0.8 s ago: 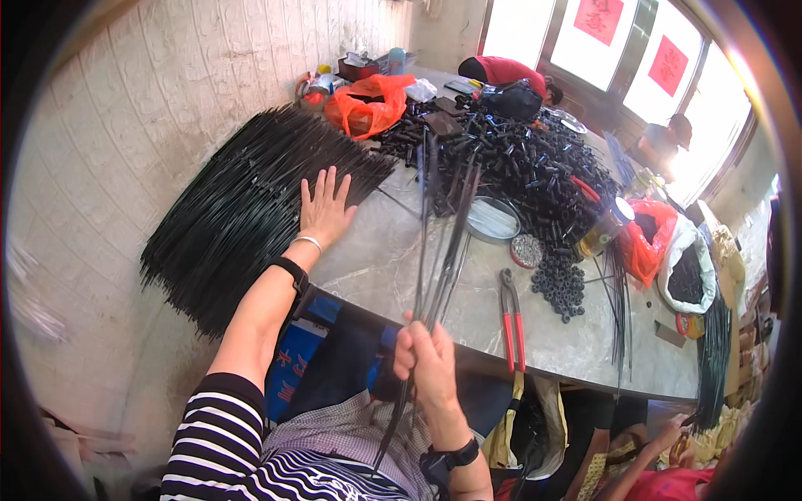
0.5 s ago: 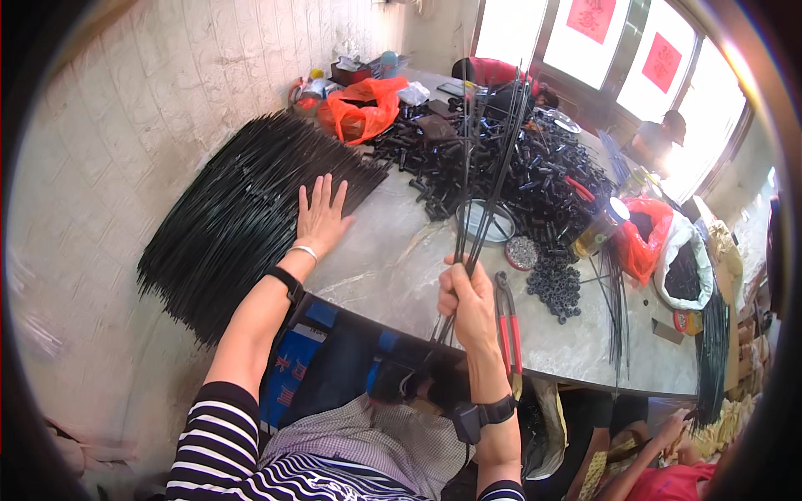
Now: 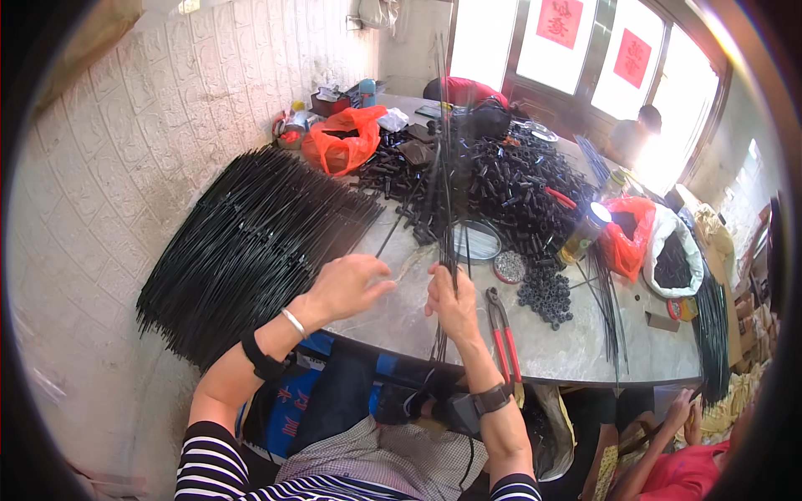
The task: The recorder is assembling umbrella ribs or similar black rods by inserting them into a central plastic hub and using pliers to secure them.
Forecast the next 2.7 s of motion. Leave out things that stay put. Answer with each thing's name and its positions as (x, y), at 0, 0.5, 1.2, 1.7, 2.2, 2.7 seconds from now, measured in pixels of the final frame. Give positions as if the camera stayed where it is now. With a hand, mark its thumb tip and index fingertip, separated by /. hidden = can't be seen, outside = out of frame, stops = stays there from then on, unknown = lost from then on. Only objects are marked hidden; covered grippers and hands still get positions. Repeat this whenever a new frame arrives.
bundle of black umbrella ribs: (449, 238) (424, 245) (425, 300) (435, 300) (490, 314) (485, 312)
left hand: (387, 284)/(382, 267) (414, 247)/(416, 245) (422, 281)/(391, 307) (418, 274)/(416, 297) (421, 286)/(410, 311) (424, 284)/(409, 315)
right hand: (437, 269)/(430, 273) (411, 317)/(431, 276) (445, 331)/(435, 337) (446, 336)/(435, 340) (485, 330)/(475, 340) (469, 341)/(465, 344)

